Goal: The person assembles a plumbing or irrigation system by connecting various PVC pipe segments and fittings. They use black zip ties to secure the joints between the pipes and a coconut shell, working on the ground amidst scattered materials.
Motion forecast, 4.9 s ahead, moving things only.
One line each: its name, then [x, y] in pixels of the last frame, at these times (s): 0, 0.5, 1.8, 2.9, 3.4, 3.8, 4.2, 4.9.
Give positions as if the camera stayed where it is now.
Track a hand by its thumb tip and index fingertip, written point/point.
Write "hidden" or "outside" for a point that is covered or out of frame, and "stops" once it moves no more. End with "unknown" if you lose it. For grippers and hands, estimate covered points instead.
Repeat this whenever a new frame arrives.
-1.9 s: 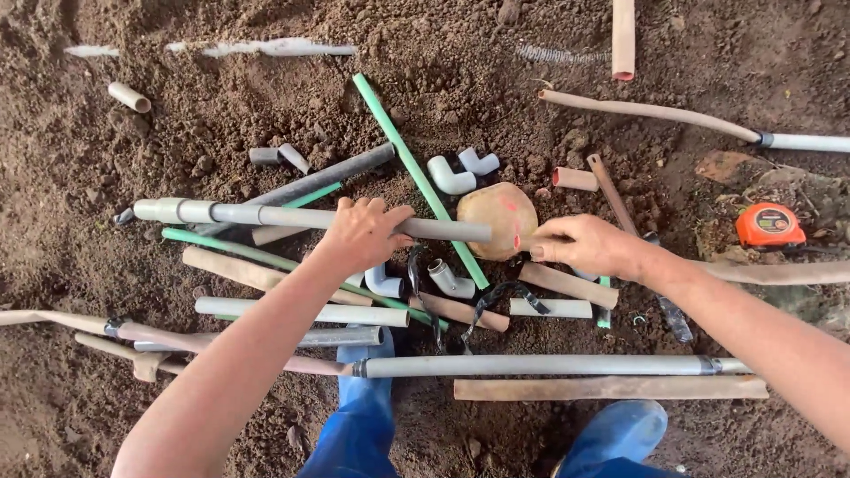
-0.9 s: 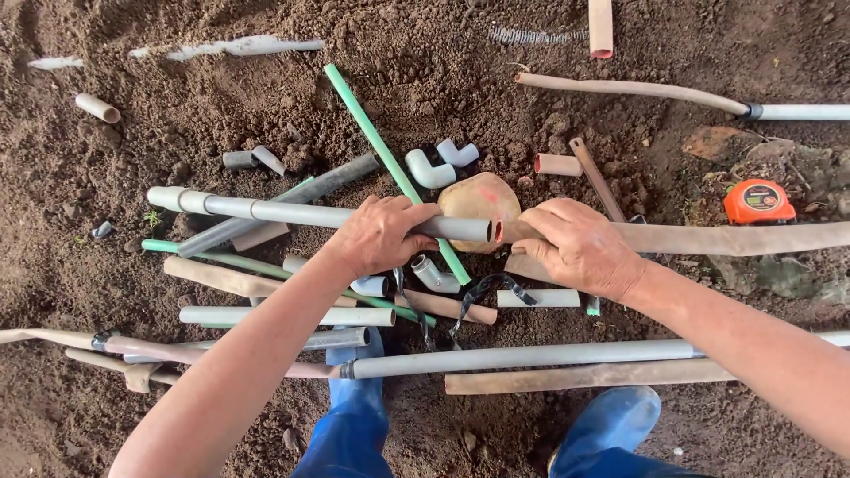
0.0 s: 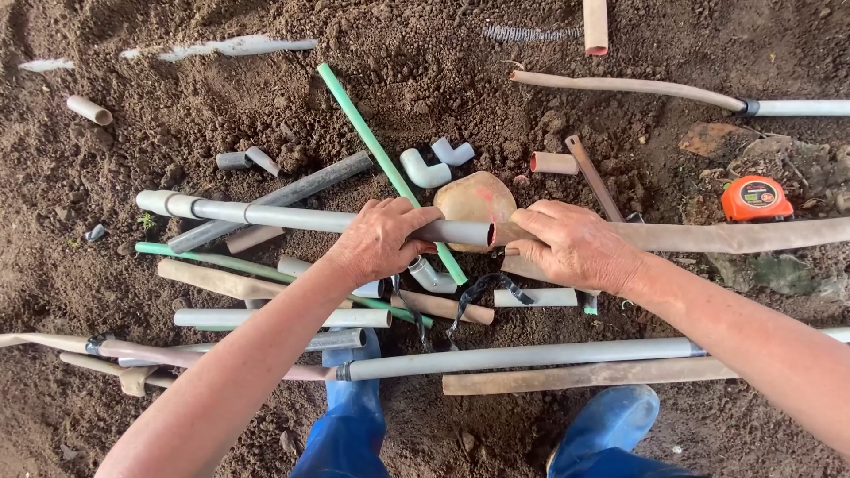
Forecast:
long grey PVC pipe with couplings: [312, 219] [252, 254] [260, 289] [276, 299] [268, 251] stops
wide tan hose joined to green pipe: [704, 238] [694, 243] [695, 242] [663, 246] [652, 248] [649, 248] [651, 249] [646, 241]
left hand: [437, 250]/[439, 213] [430, 273]/[443, 235] [453, 274]/[446, 251] [424, 286]/[421, 252] [360, 235]/[362, 212] [292, 293]/[297, 278] [262, 273]/[282, 269] [303, 275]/[293, 255]
right hand: [508, 248]/[510, 223] [505, 266]/[503, 232] [507, 261]/[510, 241] [519, 265]/[526, 244] [530, 263]/[540, 253] [537, 265]/[546, 258] [536, 266]/[541, 255] [518, 262]/[524, 237]

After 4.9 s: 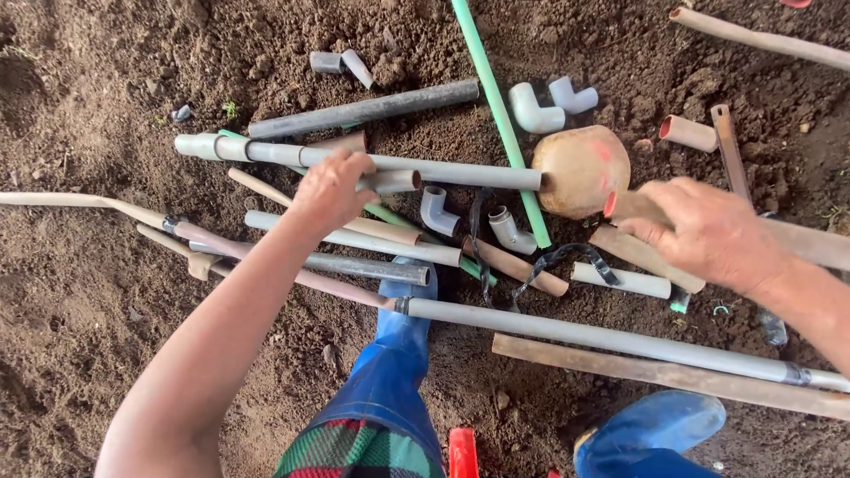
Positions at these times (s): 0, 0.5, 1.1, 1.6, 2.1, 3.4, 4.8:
wide tan hose joined to green pipe: [804, 242] [801, 242] [810, 234] [812, 233] [747, 87] outside outside
short grey PVC pipe: [382, 181] [399, 195] stops
pale grey straight PVC pipe: [352, 238] [351, 238] [388, 181] [366, 170] stops
shiny dark grey pipe: [312, 260] [312, 260] [312, 260] [314, 263] [351, 206] [335, 175] [365, 211]
left hand: [379, 196]/[372, 175] [360, 249]/[380, 226] [395, 191]/[412, 163] [393, 301]/[396, 270] [398, 195]/[402, 174] [433, 188]/[433, 163] [474, 209]/[482, 184]
right hand: [624, 232]/[634, 207] [621, 234]/[640, 192] [628, 230]/[639, 186] [625, 228]/[639, 183] [718, 102]/[710, 92] [653, 211]/[652, 184] [683, 135]/[686, 106]

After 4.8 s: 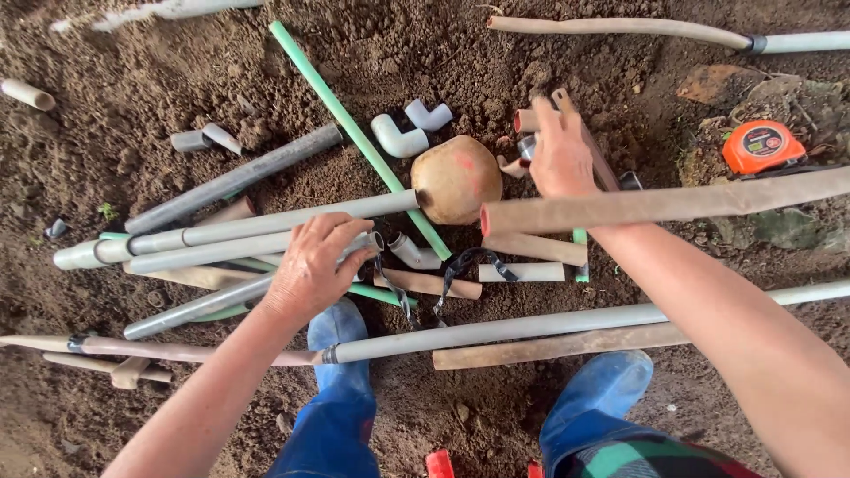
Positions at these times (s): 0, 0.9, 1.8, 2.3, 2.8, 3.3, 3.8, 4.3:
short tan hose piece with red lining: [534, 121] hidden [465, 248] [460, 244] [456, 244] [431, 221] [429, 275] [426, 294]
short green pipe piece: [580, 250] [580, 250] [580, 250] [580, 250] [580, 250] [580, 250] [577, 231] [552, 234]
left hand: [371, 249]/[371, 224] [399, 275]/[401, 249] [466, 268]/[461, 241] [457, 274]/[451, 245] [446, 266]/[448, 255] [427, 255]/[420, 217] [420, 295]/[421, 261] [420, 303]/[422, 270]
right hand: [537, 131]/[532, 104] [529, 210]/[537, 191] [451, 260]/[456, 254] [452, 256]/[460, 242] [431, 267]/[435, 254] [506, 226]/[496, 170] [564, 264]/[576, 277] [562, 236]/[563, 246]

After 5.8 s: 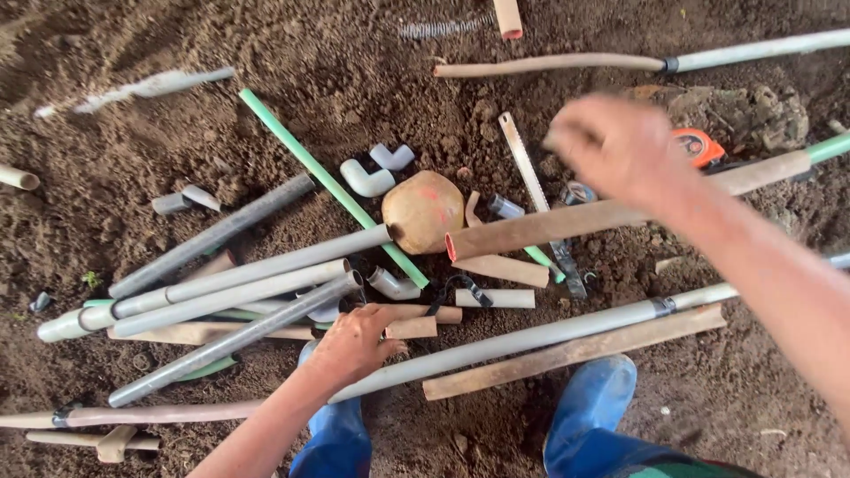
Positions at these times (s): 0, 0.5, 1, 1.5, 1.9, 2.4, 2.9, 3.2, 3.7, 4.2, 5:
thin tan hose joined to grey pipe: [551, 61] [550, 63] [552, 67] [552, 93] [537, 81] [546, 114] [539, 125] [541, 126] [543, 125] [552, 127] [552, 127]
left hand: [407, 350]/[410, 315] [395, 348]/[406, 311] [373, 352]/[371, 322] [373, 351]/[371, 321] [377, 343]/[381, 311] [375, 346]/[382, 315] [382, 342]/[379, 316] [376, 339]/[374, 313] [313, 354]/[307, 333] [293, 330]/[281, 329] [291, 340]/[284, 336]
right hand: [555, 135]/[552, 147] [534, 105]/[535, 92] [543, 95]/[533, 69] [563, 100]/[549, 97] [552, 80]/[532, 86] [557, 119]/[551, 129] [554, 126]/[533, 125] [543, 140]/[536, 121] [521, 152]/[518, 158] [540, 182]/[529, 169] [442, 133]/[438, 122]

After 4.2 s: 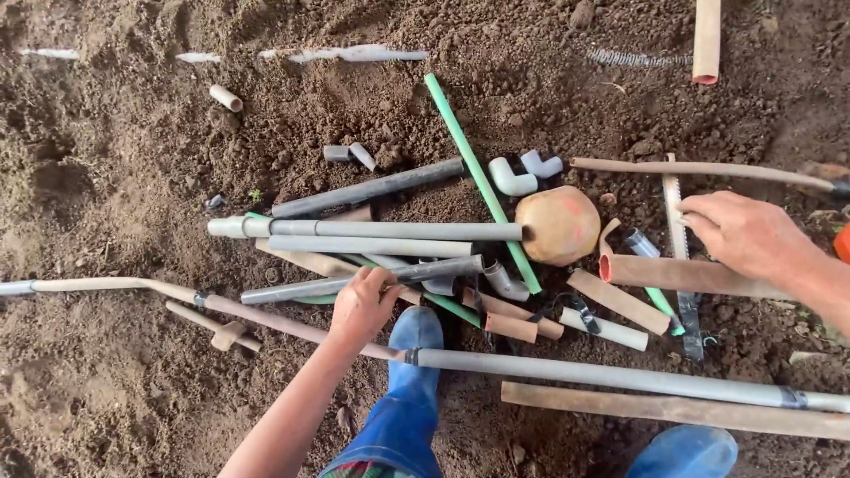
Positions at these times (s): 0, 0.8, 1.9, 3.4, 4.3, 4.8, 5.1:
wide tan hose joined to green pipe: [757, 283] [757, 283] [757, 283] [757, 283] [757, 283] [800, 282] [830, 309]
short dusty beige pipe: outside outside outside [323, 89] [488, 140] [540, 312] [515, 297]
left hand: [401, 288]/[390, 283] [396, 296]/[390, 290] outside [337, 112]/[342, 132] [494, 232]/[470, 217] [520, 354]/[512, 305] [507, 331]/[501, 290]
right hand: [687, 224]/[676, 208] [606, 150]/[603, 139] [387, 109]/[397, 91] [387, 91]/[395, 86] [616, 245]/[606, 249] [661, 297]/[667, 251] [608, 315]/[585, 290]

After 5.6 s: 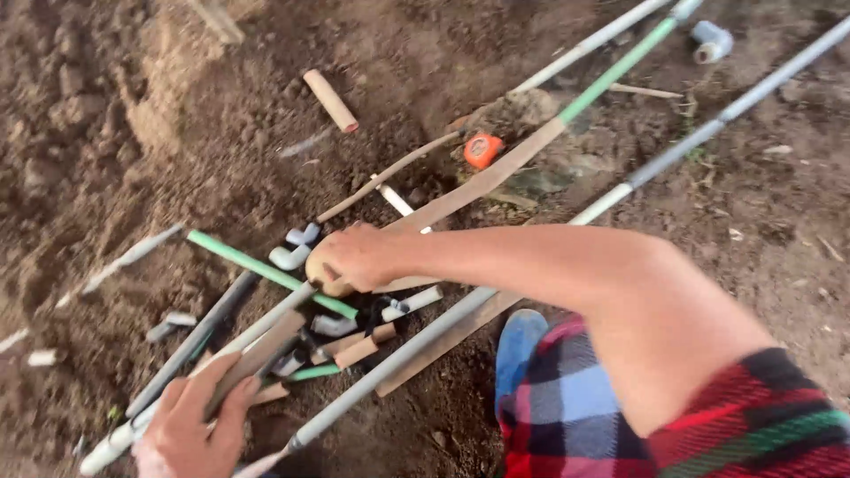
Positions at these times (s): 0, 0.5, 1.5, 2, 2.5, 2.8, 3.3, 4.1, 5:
wide tan hose joined to green pipe: [462, 195] [476, 190] [474, 191] [476, 190] [477, 192] [474, 196] [463, 209] [479, 202] [520, 163]
short dusty beige pipe: [259, 356] [287, 311] [304, 305] [308, 308] [336, 299] [340, 300] [344, 302] hidden hidden
left hand: [250, 380]/[237, 360] [288, 329]/[274, 312] [307, 320]/[300, 304] [310, 322]/[309, 302] [351, 307]/[341, 283] [358, 312]/[331, 290] [360, 309]/[345, 309] [383, 332]/[376, 319] [435, 249]/[419, 258]
right hand: [352, 276]/[338, 283] [361, 267]/[363, 263] [370, 280]/[348, 259] [367, 280]/[350, 258] [372, 299]/[362, 276] [366, 304]/[361, 281] [389, 236]/[403, 218] [568, 107]/[583, 96] [444, 241]/[427, 237]

